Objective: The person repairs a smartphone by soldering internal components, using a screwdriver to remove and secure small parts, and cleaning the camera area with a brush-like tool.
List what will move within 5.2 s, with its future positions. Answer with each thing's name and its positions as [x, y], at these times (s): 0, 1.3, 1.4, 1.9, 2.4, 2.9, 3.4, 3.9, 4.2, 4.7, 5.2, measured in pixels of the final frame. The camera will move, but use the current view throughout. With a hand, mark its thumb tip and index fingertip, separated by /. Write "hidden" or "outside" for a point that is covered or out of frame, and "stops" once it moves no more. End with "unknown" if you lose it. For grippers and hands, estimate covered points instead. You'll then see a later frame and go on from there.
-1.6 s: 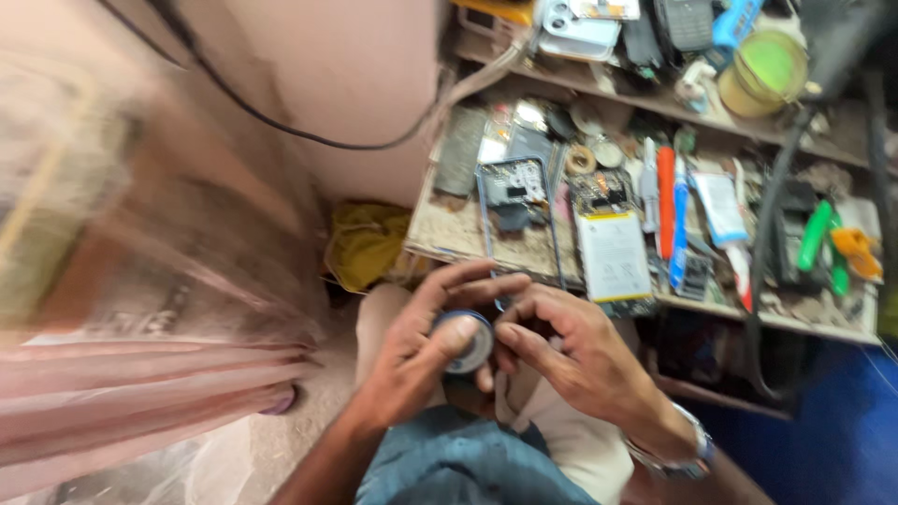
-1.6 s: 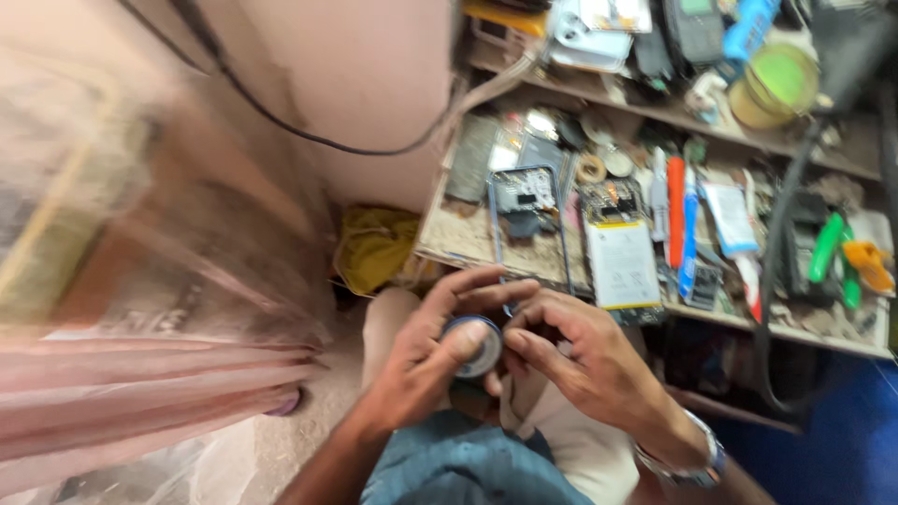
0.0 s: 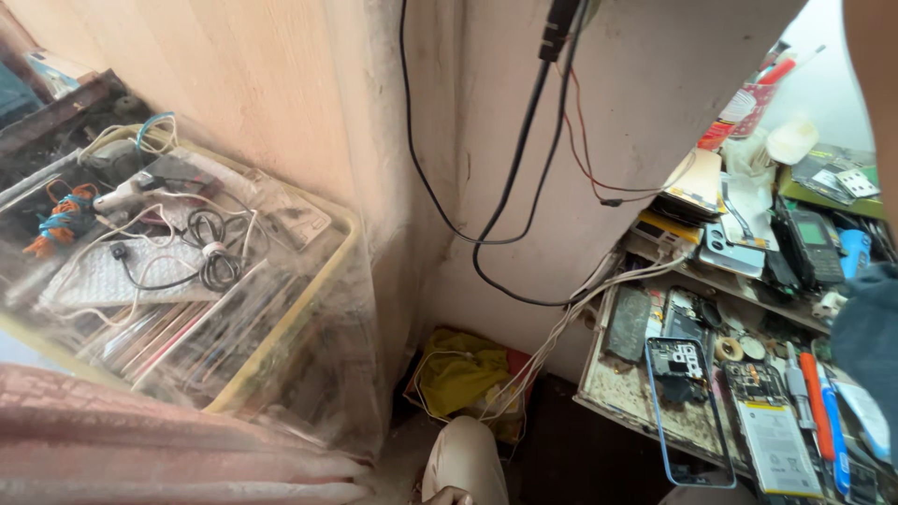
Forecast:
round blue solder wire spool: hidden outside outside [627, 404] [642, 412] [656, 415] [667, 424] hidden hidden hidden hidden
blue-handled soldering iron: hidden hidden [897, 381] [868, 457] [870, 480] outside outside outside outside stops
left hand: [487, 488]/[490, 500] [370, 492]/[380, 482] [367, 493]/[376, 486] [652, 402]/[642, 389] [663, 408]/[657, 399] [675, 413]/[672, 406] [671, 415]/[672, 402] [669, 423]/[671, 405] stops

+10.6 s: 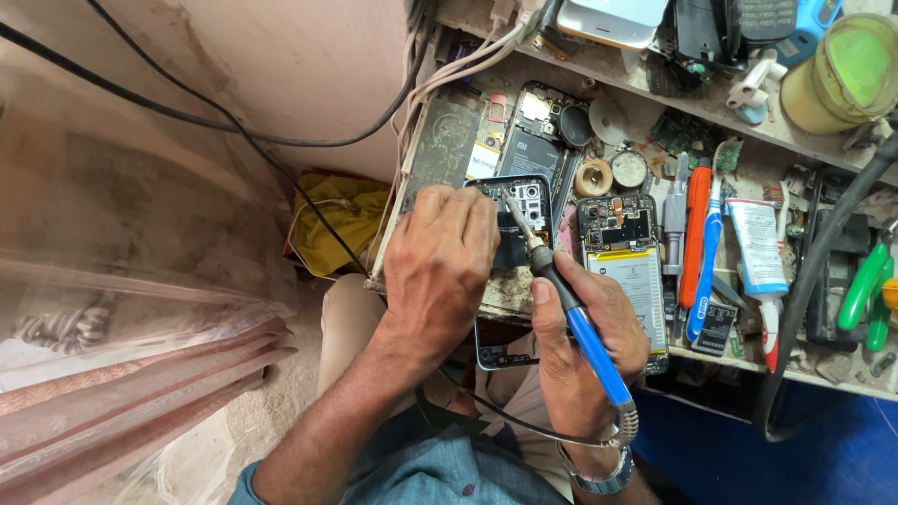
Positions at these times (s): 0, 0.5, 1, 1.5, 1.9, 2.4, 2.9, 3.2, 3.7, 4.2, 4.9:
right hand: [539, 283]/[561, 254] [535, 283]/[559, 253] [530, 281]/[552, 249] [537, 281]/[558, 252] [537, 280]/[558, 252] [546, 282]/[564, 254] [534, 281]/[556, 251] [533, 282]/[553, 251] [543, 279]/[561, 250] [540, 280]/[559, 252] [559, 286]/[576, 254]

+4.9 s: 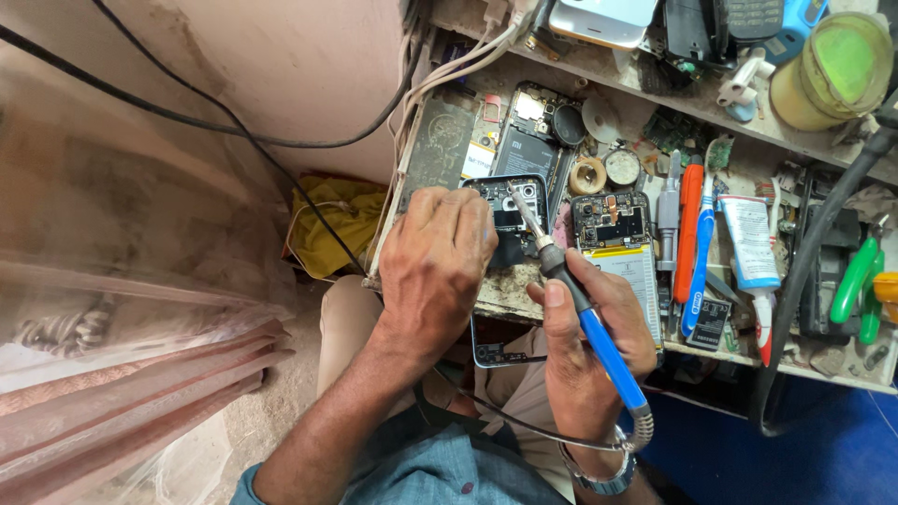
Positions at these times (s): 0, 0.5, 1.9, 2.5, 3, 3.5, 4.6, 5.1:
round blue solder wire spool: hidden [474, 250] outside stops
blue-handled soldering iron: [585, 313] [653, 369] [190, 326] hidden hidden hidden hidden hidden
light blue phone back frame: [508, 271] [508, 271] [508, 271] [508, 271] [508, 271] [508, 271] [516, 195] [605, 202]
left hand: [488, 221]/[483, 205] [499, 210]/[486, 195] [292, 476]/[218, 343] unknown
right hand: [555, 286]/[571, 254] [625, 335]/[654, 300] [312, 318]/[254, 217] [503, 247]/[516, 178] unknown

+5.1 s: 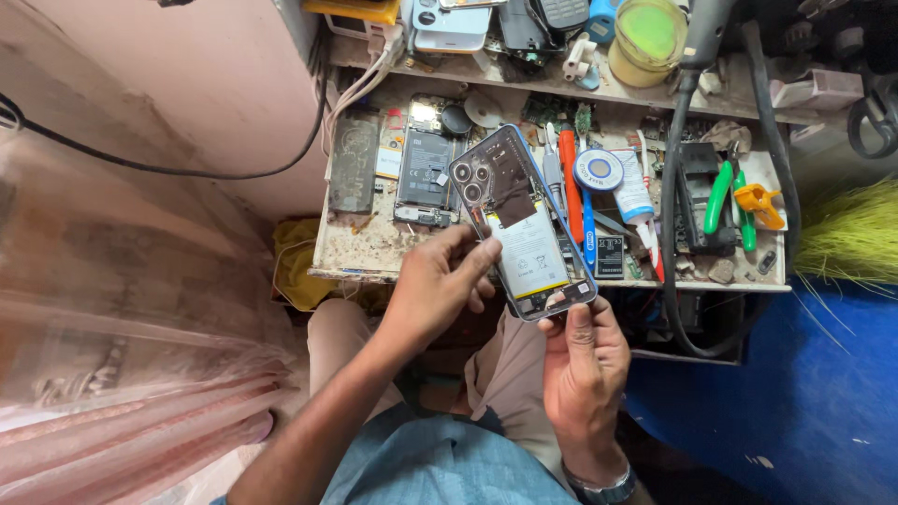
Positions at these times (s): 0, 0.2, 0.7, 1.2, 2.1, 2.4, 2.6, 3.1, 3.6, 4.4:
light blue phone back frame: [522, 222] [523, 222] [528, 236] [521, 239] [503, 228] [507, 232] [500, 239] [418, 293] [476, 321] [441, 362]
opened smartphone with white and yellow battery: [533, 245] [533, 245] [533, 245] [533, 245] [517, 247] [514, 251] [513, 254] [508, 292] [498, 307] [499, 355]
left hand: [491, 249]/[492, 249] [495, 228]/[499, 234] [507, 240]/[487, 203] [500, 243]/[476, 209] [481, 236]/[477, 226] [484, 230]/[480, 222] [480, 231]/[473, 220] [433, 274]/[446, 263] [442, 282]/[450, 261] [443, 305]/[460, 308]
right hand: [585, 309]/[568, 298] [576, 307]/[563, 293] [574, 299]/[579, 278] [557, 298]/[556, 274] [540, 280]/[557, 248] [526, 268]/[546, 235] [526, 260]/[536, 244] [521, 310]/[549, 271] [512, 311]/[512, 282] [503, 361]/[539, 302]

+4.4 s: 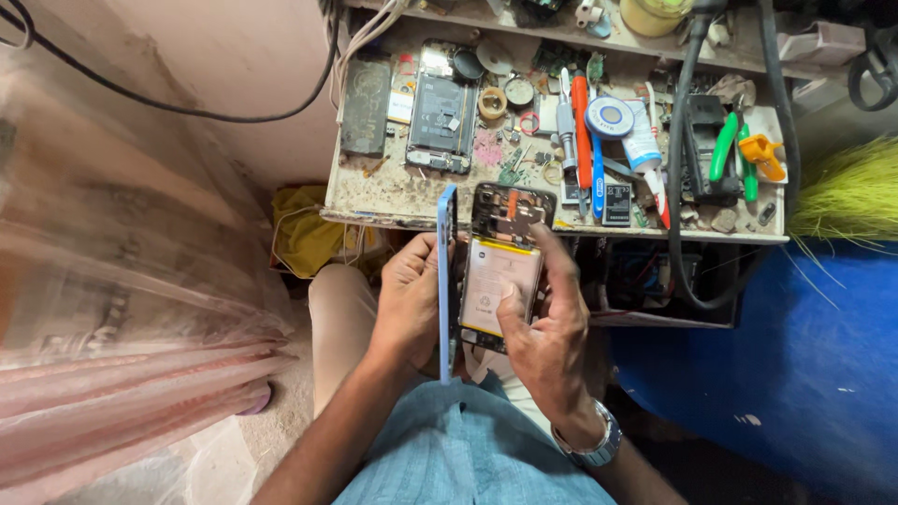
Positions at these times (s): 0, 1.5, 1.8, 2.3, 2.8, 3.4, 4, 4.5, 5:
light blue phone back frame: [446, 283] [514, 305] [486, 311] [474, 315] [483, 318] [494, 323] [479, 323] [489, 323] [475, 321]
opened smartphone with white and yellow battery: [504, 268] [502, 310] [510, 301] [517, 300] [521, 299] [532, 298] [522, 296] [528, 297] [519, 292]
left hand: [448, 241]/[465, 246] [485, 265]/[484, 270] [474, 271]/[480, 274] [468, 276]/[477, 278] [470, 281]/[476, 282] [472, 289]/[473, 287] [464, 288]/[468, 289] [469, 289]/[472, 290] [462, 286]/[464, 287]
right hand: [508, 289]/[544, 228] [513, 273]/[555, 226] [502, 277]/[563, 223] [496, 278]/[560, 224] [495, 279]/[560, 231] [484, 283]/[557, 233] [490, 281]/[563, 229] [479, 289]/[551, 236] [484, 277]/[553, 224]

